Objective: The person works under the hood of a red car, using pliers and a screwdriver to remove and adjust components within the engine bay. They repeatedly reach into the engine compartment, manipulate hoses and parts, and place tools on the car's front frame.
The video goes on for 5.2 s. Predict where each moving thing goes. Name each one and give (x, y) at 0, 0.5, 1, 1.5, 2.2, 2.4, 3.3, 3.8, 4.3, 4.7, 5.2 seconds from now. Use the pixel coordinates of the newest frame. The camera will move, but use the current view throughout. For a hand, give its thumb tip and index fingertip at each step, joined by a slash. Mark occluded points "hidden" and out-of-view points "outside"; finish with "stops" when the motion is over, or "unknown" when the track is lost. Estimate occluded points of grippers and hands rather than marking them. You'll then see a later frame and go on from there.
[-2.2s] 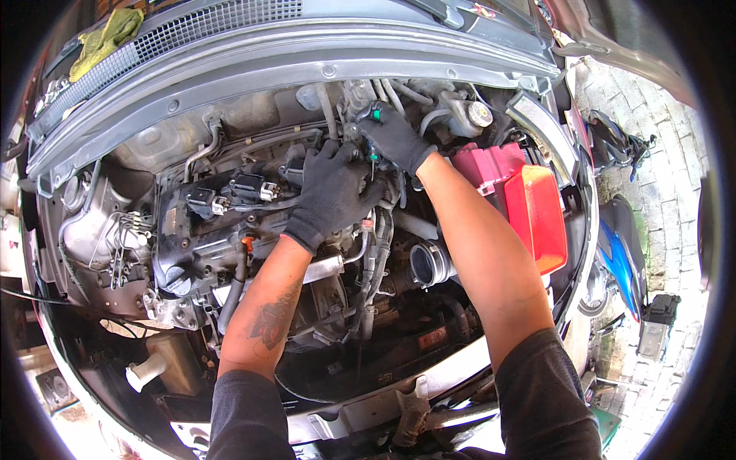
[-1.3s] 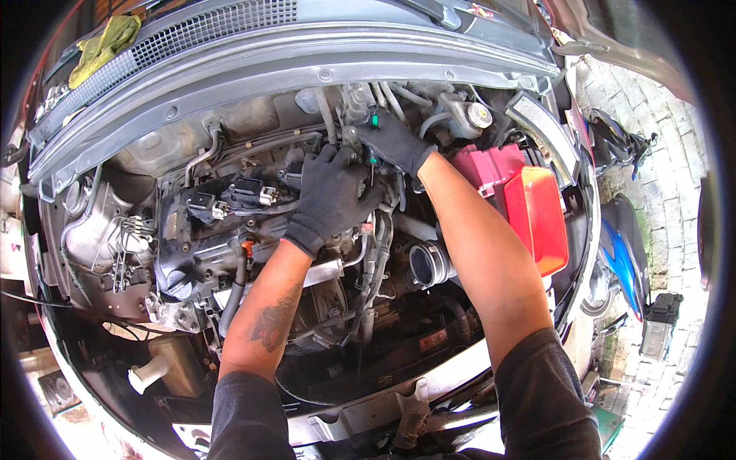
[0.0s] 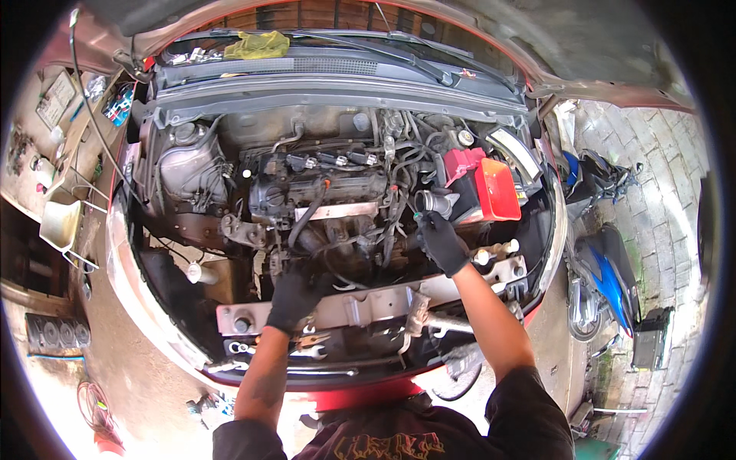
green-handled screwdriver: (416, 215) (402, 218) (403, 220) hidden hidden hidden hidden (435, 255) (443, 255) stops
small metal bolt: hidden hidden hidden hidden hidden hidden hidden hidden (397, 177) (296, 84) (441, 139)
left hand: (331, 273)/(323, 263) (337, 273)/(327, 268) (340, 273)/(328, 268) (339, 272)/(327, 268) (364, 233)/(361, 223) (397, 195)/(398, 187) (391, 194)/(386, 188) (387, 195)/(387, 192) (398, 182)/(394, 176) (297, 92)/(293, 89) (433, 140)/(438, 131)
right hand: (419, 218)/(419, 215) (401, 221)/(406, 217) (400, 229)/(404, 212) (398, 214)/(401, 210) (391, 223)/(398, 215) (395, 229)/(397, 219) (389, 240)/(394, 222) (442, 283)/(439, 254) (450, 268)/(450, 251) stops

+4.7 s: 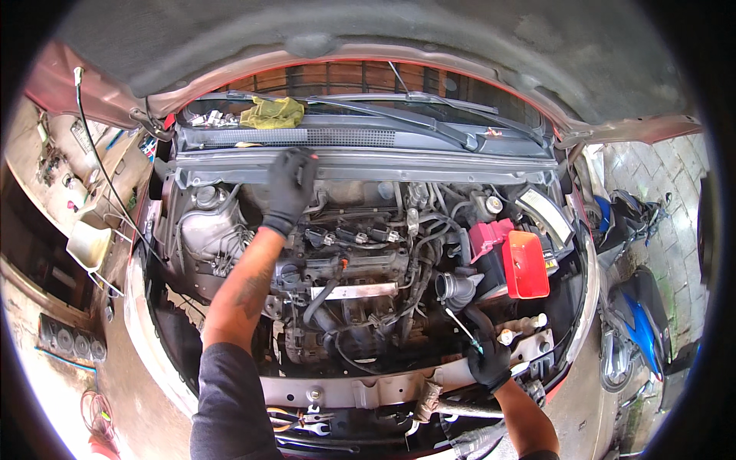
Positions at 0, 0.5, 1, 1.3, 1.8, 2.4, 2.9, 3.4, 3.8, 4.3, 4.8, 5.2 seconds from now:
green-handled screwdriver: (471, 338) (473, 334) (473, 335) (475, 334) (476, 332) (476, 331) (473, 328) (390, 434) (295, 449) (307, 448) (300, 448) (300, 448)
small metal bolt: (314, 156) (466, 216) (523, 252) (523, 252) (523, 252) (523, 252) hidden hidden hidden hidden hidden hidden
left hand: (315, 165)/(310, 162) (457, 219)/(463, 208) (514, 243)/(522, 236) (467, 239)/(472, 226) (395, 292)/(396, 280) (392, 287)/(402, 276) (306, 321)/(304, 301) (233, 422)/(212, 410) (234, 420)/(214, 407) (252, 423)/(234, 410) (264, 415)/(255, 406) (260, 414)/(254, 409)
right hand: (472, 350)/(476, 333) (472, 348)/(478, 330) (467, 349)/(475, 333) (471, 347)/(479, 329) (474, 346)/(480, 325) (475, 347)/(480, 328) (472, 341)/(481, 324) (393, 422)/(396, 409) (319, 443)/(313, 429) (338, 446)/(335, 431) (392, 443)/(397, 430) (425, 432)/(432, 418)

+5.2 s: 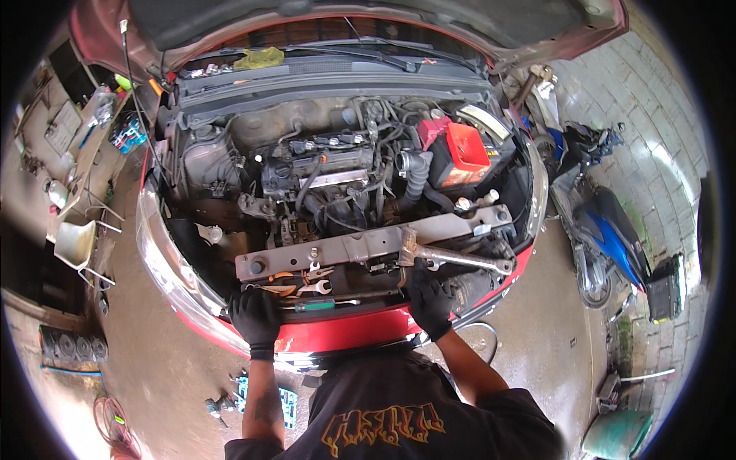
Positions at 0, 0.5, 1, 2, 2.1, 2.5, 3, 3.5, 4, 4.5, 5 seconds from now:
chrome ratchet wrench: hidden hidden hidden hidden hidden (240, 403) (240, 403) (240, 403) (248, 403) (256, 425) (268, 430)
left hand: (267, 295)/(260, 293) (265, 297)/(259, 295) (263, 297)/(259, 296) (238, 307)/(227, 301) (235, 308)/(224, 302) (300, 406)/(290, 408) (309, 458)/(313, 459) (279, 425)/(285, 425) (293, 417)/(298, 415) (288, 418)/(284, 425) (303, 418)/(301, 417)
right hand: (413, 290)/(415, 274) (433, 275)/(437, 264) (427, 266)/(427, 246) (464, 264)/(458, 242) (464, 261)/(455, 240) (428, 255)/(416, 242) (316, 398)/(300, 396) (304, 391)/(299, 383) (255, 400)/(253, 400) (271, 416)/(272, 412) (289, 425)/(295, 423)

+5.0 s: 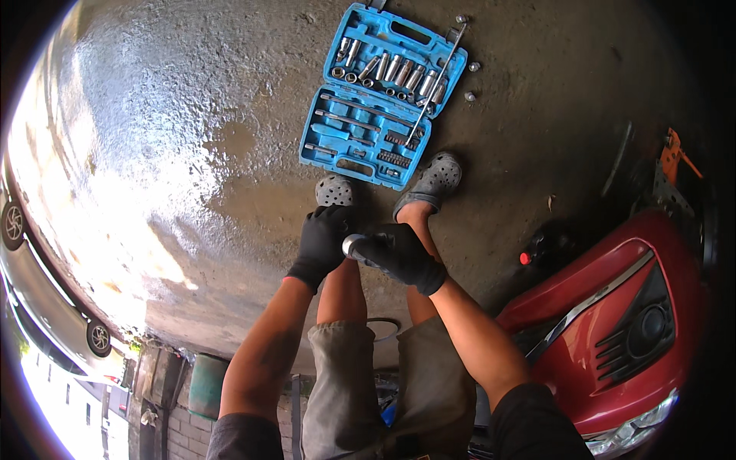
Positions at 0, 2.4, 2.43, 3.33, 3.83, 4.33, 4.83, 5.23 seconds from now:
chrome ratchet wrench: (366, 247) outside outside outside outside outside outside outside
left hand: (355, 232)/(352, 219) outside/(407, 459) outside outside outside outside outside outside
right hand: (355, 243)/(355, 244) outside outside outside outside outside outside outside

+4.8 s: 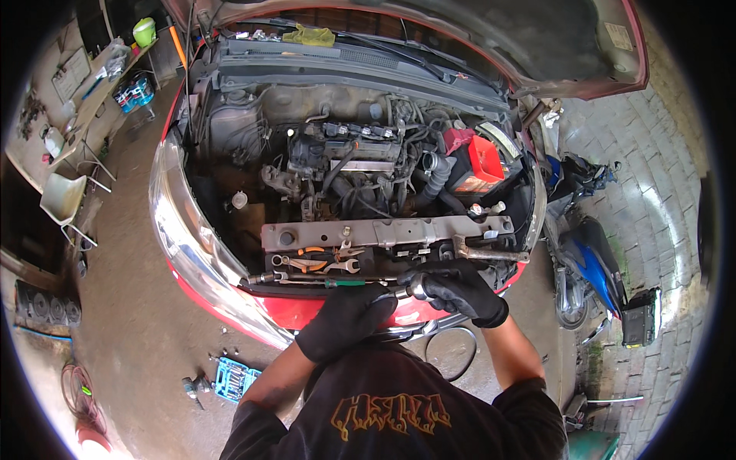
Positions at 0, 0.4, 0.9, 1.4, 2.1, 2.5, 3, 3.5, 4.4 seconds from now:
chrome ratchet wrench: (428, 289) (432, 263) (411, 124) (382, 140) (388, 132) (387, 127) (388, 128) (377, 129) (385, 124)
chrome socket extension bar: (392, 294) (408, 265) (381, 104) (359, 126) hidden hidden hidden hidden hidden
left hand: (389, 305)/(387, 301) (408, 275)/(406, 277) (377, 112)/(375, 96) (361, 144)/(355, 119) (364, 111)/(372, 120) (359, 108)/(370, 114) (360, 114)/(369, 121) (354, 115)/(356, 114) (367, 120)/(372, 123)
right hand: (426, 281)/(407, 278) (434, 255)/(414, 252) (431, 147)/(421, 121) (394, 147)/(388, 131) (401, 153)/(402, 133) (400, 139)/(400, 125) (395, 135)/(401, 132) (374, 136)/(374, 126) (382, 128)/(386, 117)

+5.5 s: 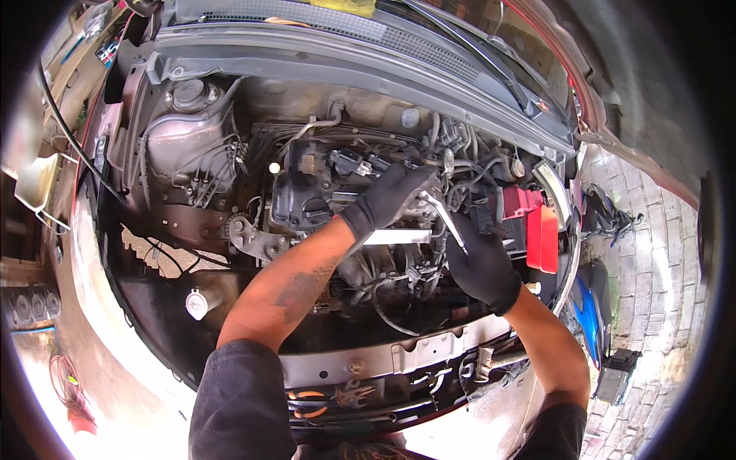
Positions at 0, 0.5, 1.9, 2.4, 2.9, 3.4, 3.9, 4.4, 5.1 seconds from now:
chrome ratchet wrench: (450, 224) (433, 176) (474, 244) (485, 197) (473, 233) (461, 267) (471, 270) (510, 270) (508, 345)
chrome socket extension bar: (422, 197) hidden (459, 219) (451, 221) (444, 222) (437, 224) (429, 224) (417, 202) (423, 208)
left hand: (428, 173)/(435, 180) (402, 198)/(404, 190) (466, 198)/(470, 215) (485, 230)/(477, 222) (479, 222)/(466, 231) (438, 227)/(438, 210) (427, 231)/(425, 213) (422, 220)/(416, 201) (441, 227)/(439, 209)
right hand: (448, 244)/(446, 211) (445, 173)/(434, 154) (470, 272)/(483, 243) (483, 171)/(485, 153) (470, 257)/(469, 238) (448, 249)/(443, 247) (446, 228)/(434, 248) (490, 285)/(481, 272) (495, 345)/(489, 336)

